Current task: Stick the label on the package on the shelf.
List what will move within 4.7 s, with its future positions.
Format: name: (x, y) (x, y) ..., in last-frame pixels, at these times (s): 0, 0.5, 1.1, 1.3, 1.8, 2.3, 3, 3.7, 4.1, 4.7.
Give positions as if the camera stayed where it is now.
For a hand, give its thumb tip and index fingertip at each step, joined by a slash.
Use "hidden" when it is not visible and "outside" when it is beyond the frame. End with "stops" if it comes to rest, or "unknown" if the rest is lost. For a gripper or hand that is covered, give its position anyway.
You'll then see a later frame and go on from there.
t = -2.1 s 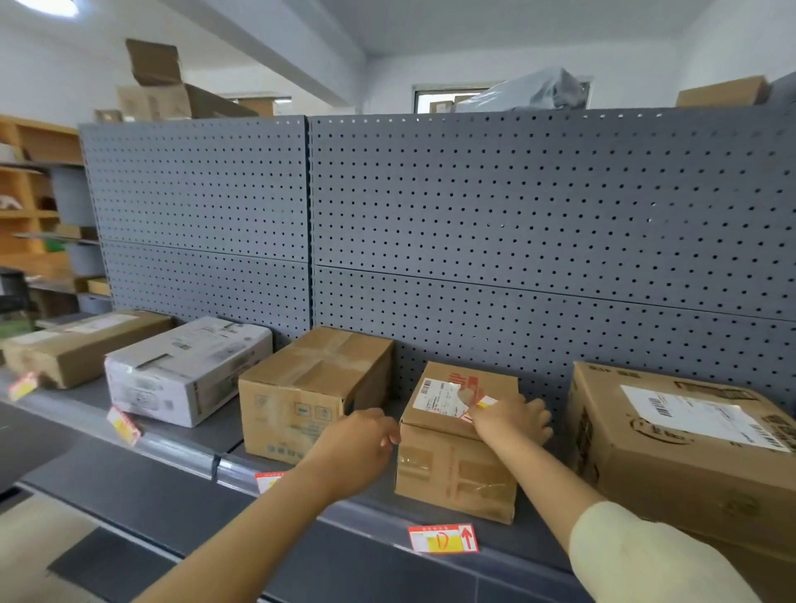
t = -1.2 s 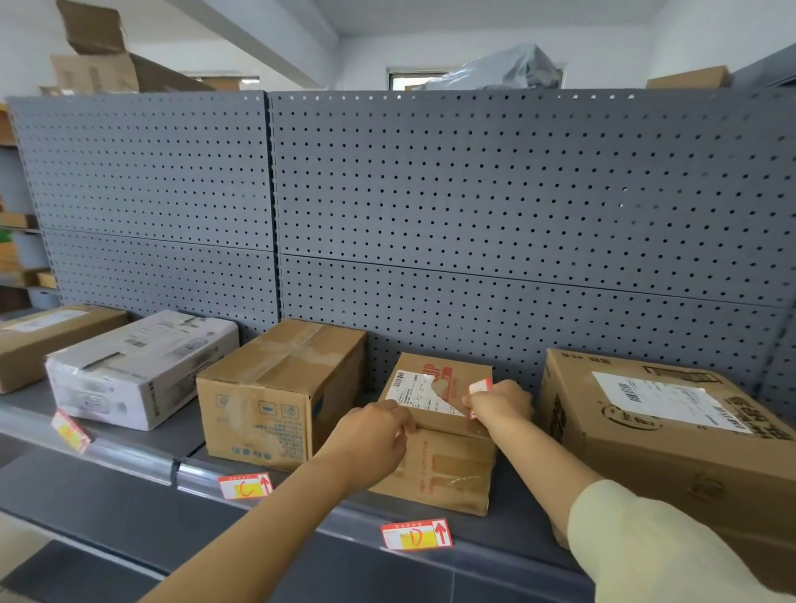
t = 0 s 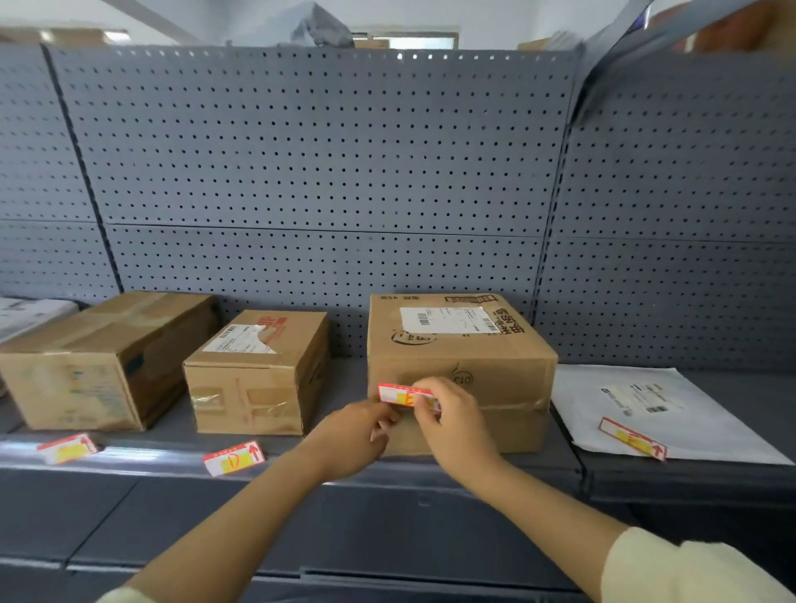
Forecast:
red and yellow label marked E: (408, 397) (453, 404) (460, 455) (459, 455) (456, 458) (457, 458) (440, 472) stops
left hand: (383, 432)/(399, 418) (386, 424)/(392, 397) (407, 476)/(428, 450) (405, 479)/(427, 451) (399, 494)/(424, 450) (401, 492)/(420, 451) (399, 488)/(421, 462) (410, 465)/(420, 447) (465, 449)/(475, 429) (601, 451)/(612, 428)
right hand: (417, 392)/(408, 391) (468, 398)/(459, 400) (474, 443)/(462, 439) (473, 440)/(462, 438) (466, 444)/(457, 443) (468, 445)/(459, 444) (444, 453)/(436, 453) (458, 454)/(449, 449) (521, 451)/(513, 438) (673, 449)/(671, 436)

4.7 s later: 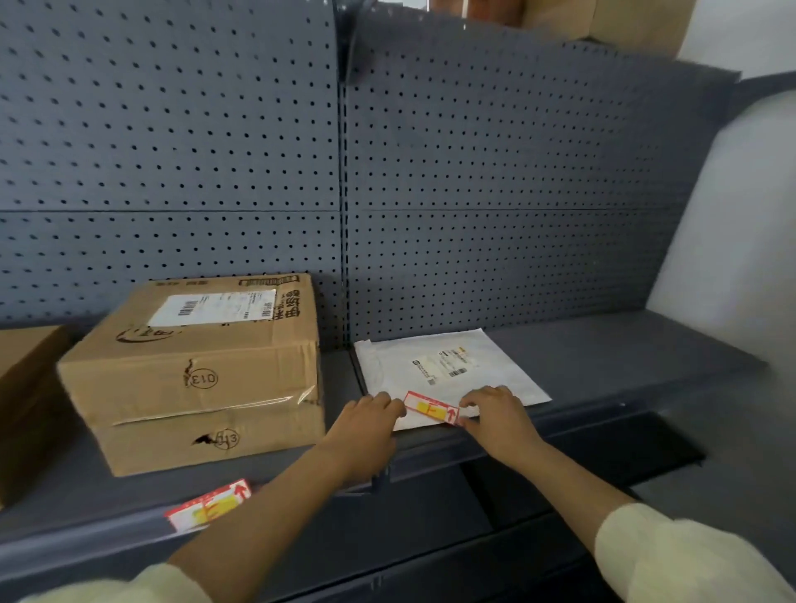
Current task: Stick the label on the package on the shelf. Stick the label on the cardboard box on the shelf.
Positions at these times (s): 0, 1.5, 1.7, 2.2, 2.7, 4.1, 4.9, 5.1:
red and yellow label marked F: (432, 408) (463, 440) (457, 448) (454, 452) (462, 448) (470, 448) stops
left hand: (393, 431)/(405, 405) (427, 470)/(444, 438) (427, 470)/(442, 439) (428, 463)/(437, 438) (410, 416)/(420, 389) (310, 487)/(317, 449) (149, 556)/(177, 499) (153, 554)/(181, 495)
right hand: (457, 413)/(458, 399) (472, 418)/(462, 418) (473, 426)/(455, 422) (470, 426)/(458, 419) (490, 432)/(472, 420) (357, 486)/(335, 463) (242, 530)/(214, 487) (236, 533)/(210, 484)

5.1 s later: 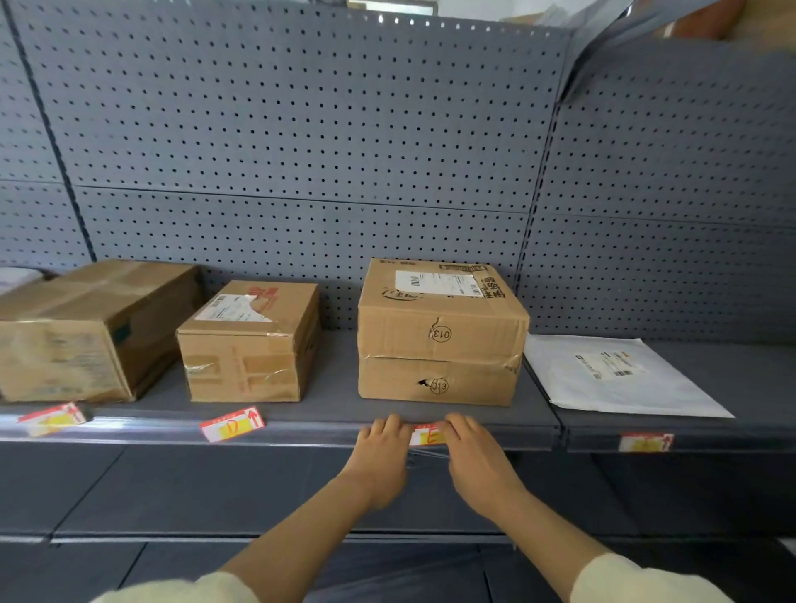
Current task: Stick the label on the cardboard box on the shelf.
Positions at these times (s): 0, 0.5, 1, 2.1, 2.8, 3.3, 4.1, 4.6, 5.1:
red and yellow label marked E: (427, 435) (430, 439) (444, 439) (444, 439) (444, 439) (444, 439) (444, 439) hidden hidden
red and yellow label marked D: (233, 424) (233, 424) (233, 424) (246, 434) (284, 436) (284, 436) (284, 436) (284, 436) hidden
red and yellow label marked C: (52, 419) (52, 419) (52, 419) (52, 419) (52, 419) (52, 422) (63, 432) (81, 433) (81, 433)
left hand: (398, 454)/(411, 419) (403, 450)/(417, 417) (322, 446)/(333, 415) (185, 438)/(209, 416) (143, 438)/(171, 411) outside/(19, 413) outside/(36, 411) outside outside
right hand: (455, 455)/(435, 415) (454, 461)/(436, 422) (366, 436)/(357, 417) (239, 446)/(233, 417) (192, 438)/(186, 419) (59, 434)/(51, 399) (46, 449)/(49, 412) outside outside

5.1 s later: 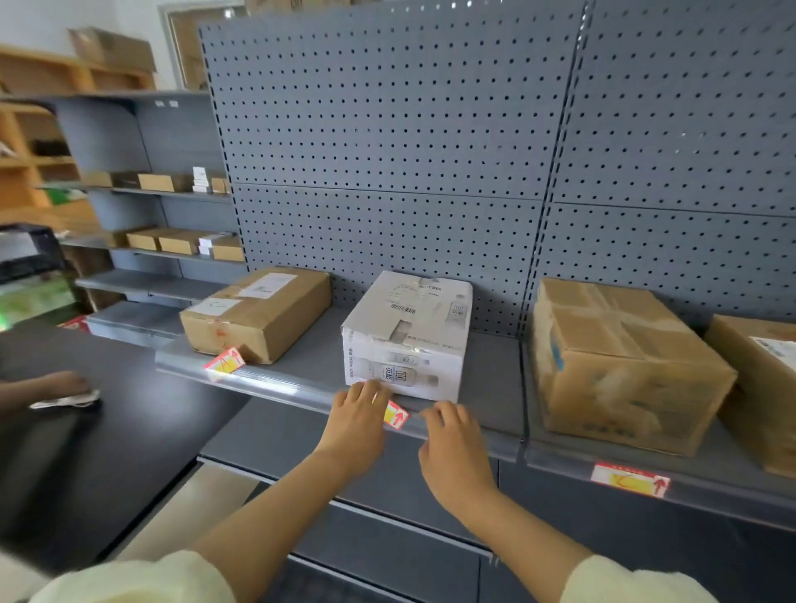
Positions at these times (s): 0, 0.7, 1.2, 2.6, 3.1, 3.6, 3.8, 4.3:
red and yellow label marked B: (391, 413) (379, 412) (385, 417) (366, 413) stops
left hand: (375, 421)/(391, 383) (354, 425)/(374, 385) (368, 434)/(379, 397) (183, 378)/(201, 345) (195, 378)/(216, 354) stops
right hand: (427, 434)/(419, 410) (395, 432)/(384, 405) (405, 444)/(396, 430) (222, 365)/(221, 335) (227, 358)/(230, 359) (229, 360)/(227, 355) (232, 357)/(230, 355) (235, 359)/(229, 365)

